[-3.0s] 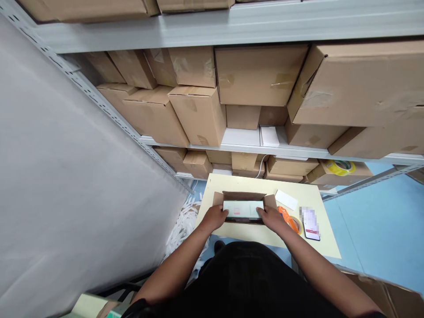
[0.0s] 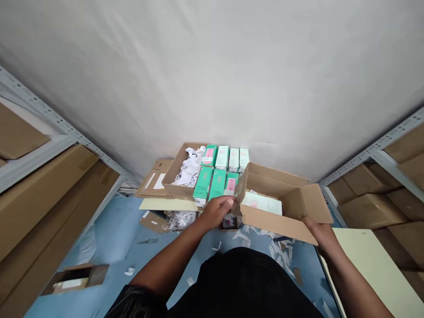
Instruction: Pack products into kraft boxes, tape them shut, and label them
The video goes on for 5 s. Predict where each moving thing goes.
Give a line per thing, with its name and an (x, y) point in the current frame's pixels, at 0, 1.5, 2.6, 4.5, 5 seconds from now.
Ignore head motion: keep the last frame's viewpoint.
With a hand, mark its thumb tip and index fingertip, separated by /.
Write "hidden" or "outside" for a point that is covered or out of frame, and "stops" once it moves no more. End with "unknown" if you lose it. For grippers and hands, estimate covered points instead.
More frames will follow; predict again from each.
kraft cardboard box: (278, 205) (261, 197) (263, 202) (361, 277) (396, 308)
pale green product box: (262, 204) (244, 196) (245, 200) (359, 275) (389, 301)
crumpled white paper: hidden hidden (189, 176) (356, 266) (390, 297)
left hand: (232, 199)/(236, 201) (187, 191)/(186, 181) (189, 181)/(188, 178) (339, 242)/(334, 237) (377, 266)/(370, 261)
right hand: (301, 215)/(301, 205) (276, 203)/(280, 197) (278, 210)/(282, 204) outside outside

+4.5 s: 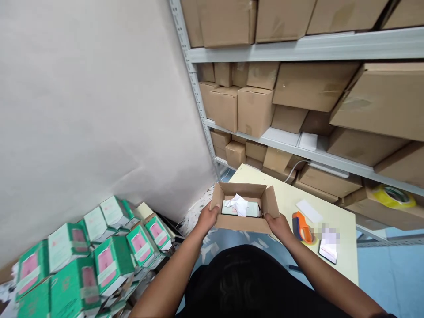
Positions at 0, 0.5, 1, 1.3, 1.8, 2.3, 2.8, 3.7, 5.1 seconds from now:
kraft cardboard box: (243, 208) (266, 200) (270, 190) (267, 190) (267, 191) (267, 192) (267, 192) (268, 192) (266, 189)
pale green product box: (241, 209) (263, 200) (262, 191) (268, 193) hidden hidden hidden hidden hidden
crumpled white paper: (238, 205) (262, 197) (262, 187) (265, 186) (265, 186) hidden hidden hidden hidden
orange and blue tape dispenser: (302, 228) (302, 228) (302, 228) (302, 228) (302, 228) (299, 223) (297, 226) (270, 188) (269, 188)
left hand: (218, 205)/(219, 201) (247, 190)/(247, 189) (249, 186)/(253, 179) (249, 192)/(253, 188) (259, 177)/(263, 172) (254, 188)/(260, 186) (254, 189)/(259, 188) (255, 183)/(262, 182) (249, 180)/(249, 182)
right hand: (266, 213)/(266, 217) (285, 211)/(284, 212) (291, 203)/(288, 204) (274, 206)/(279, 201) (278, 201)/(286, 199) (292, 221)/(296, 224) (294, 231)/(295, 232) (272, 184)/(277, 192) (269, 185)/(275, 192)

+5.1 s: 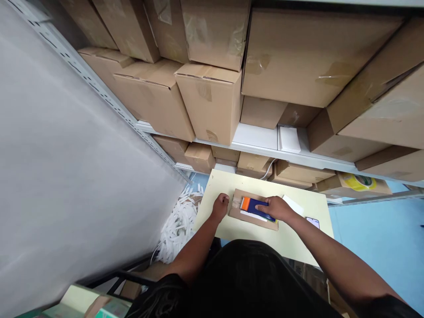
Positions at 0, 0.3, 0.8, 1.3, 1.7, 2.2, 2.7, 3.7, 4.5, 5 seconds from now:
orange and blue tape dispenser: (256, 209) (257, 208) (256, 207) (300, 215) (303, 221) (293, 227) (286, 226) (290, 224) (287, 221) (291, 240)
left hand: (228, 198)/(229, 199) (229, 202)/(228, 201) (242, 222)/(241, 200) (240, 220)/(239, 198) (238, 219)/(239, 198) (239, 219)/(239, 198) (239, 219)/(239, 198) (234, 209)/(233, 208) (235, 217)/(238, 215) (291, 222)/(285, 223)
right hand: (256, 207)/(264, 211) (254, 205)/(263, 210) (252, 204)/(261, 208) (298, 212)/(308, 220) (299, 219)/(309, 225) (285, 214)/(287, 221) (286, 231)/(287, 235) (268, 215)/(266, 212) (281, 224)/(284, 226) (293, 249)/(290, 249)

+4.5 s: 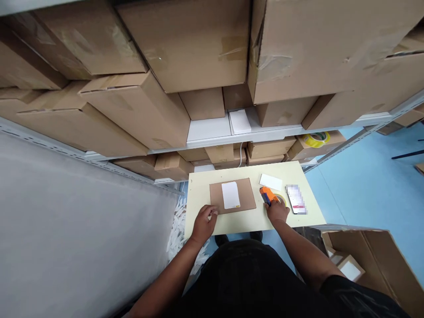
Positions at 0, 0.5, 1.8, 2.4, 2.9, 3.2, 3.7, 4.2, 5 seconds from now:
orange and blue tape dispenser: (271, 198) (272, 214) (262, 230) (255, 231) (253, 223) (256, 197) (257, 218) (254, 227) (258, 206)
left hand: (215, 212)/(218, 209) (267, 198)/(264, 201) (251, 199)/(254, 196) (234, 191)/(245, 189) (213, 215)/(226, 194) (232, 217)/(230, 191) (238, 213)/(234, 190) (243, 215)/(233, 194) (232, 211)/(230, 190)
right hand: (267, 202)/(271, 203) (277, 221)/(276, 222) (264, 221)/(258, 228) (259, 221)/(252, 225) (258, 215)/(250, 218) (260, 188)/(253, 194) (260, 209)/(252, 215) (257, 217)/(247, 224) (259, 197)/(254, 203)

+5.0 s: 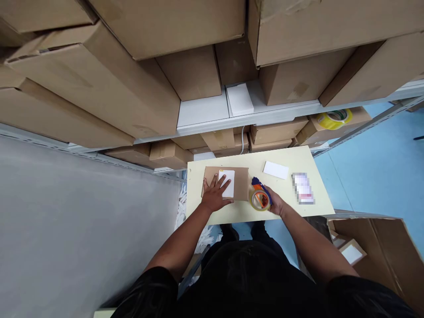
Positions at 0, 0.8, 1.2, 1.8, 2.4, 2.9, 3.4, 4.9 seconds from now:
orange and blue tape dispenser: (260, 196) (251, 182) (254, 194) (256, 202) (256, 181) (254, 181) (253, 180) (262, 211)
left hand: (233, 202)/(230, 180) (229, 216)/(231, 193) (231, 216)/(231, 191) (234, 212)/(234, 194) (229, 197)/(217, 177) (234, 197)/(220, 179) (229, 209)/(227, 186) (240, 200)/(230, 180)
right hand: (262, 187)/(256, 193) (253, 172)/(250, 179) (258, 185)/(253, 191) (256, 191)/(250, 197) (256, 172)/(253, 179) unknown

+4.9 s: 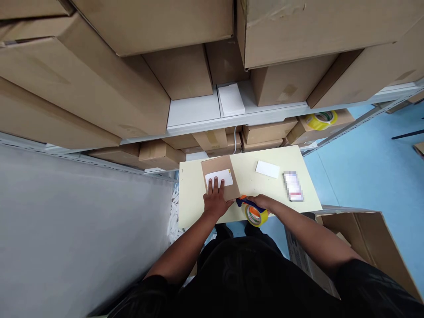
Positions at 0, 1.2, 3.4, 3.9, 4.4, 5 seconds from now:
kraft cardboard box: (220, 178) (223, 178) (230, 185) (226, 185) (225, 185) (217, 184)
orange and blue tape dispenser: (254, 210) (233, 225) (259, 210) (259, 210) (259, 210) (271, 195)
left hand: (234, 199)/(223, 179) (235, 200)/(224, 180) (204, 173)/(209, 179) (198, 190)/(202, 191) (199, 191)/(202, 190) (256, 174)/(258, 173)
right hand: (245, 196)/(252, 207) (222, 217)/(228, 216) (247, 166)/(243, 175) (249, 186)/(248, 190) (249, 204)/(248, 208) (274, 195)/(271, 200)

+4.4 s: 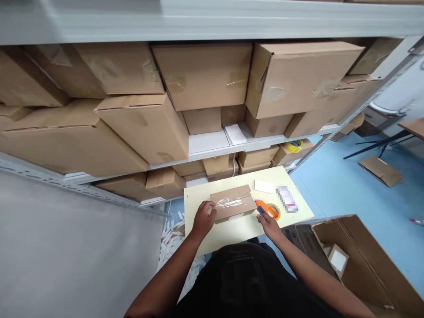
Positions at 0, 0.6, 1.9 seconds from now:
orange and blue tape dispenser: (268, 210) (275, 201) (270, 206)
left hand: (214, 207)/(216, 206) (258, 190)/(258, 188) (258, 186)/(257, 187)
right hand: (258, 215)/(257, 220) (276, 204)/(275, 209) (282, 202)/(280, 206)

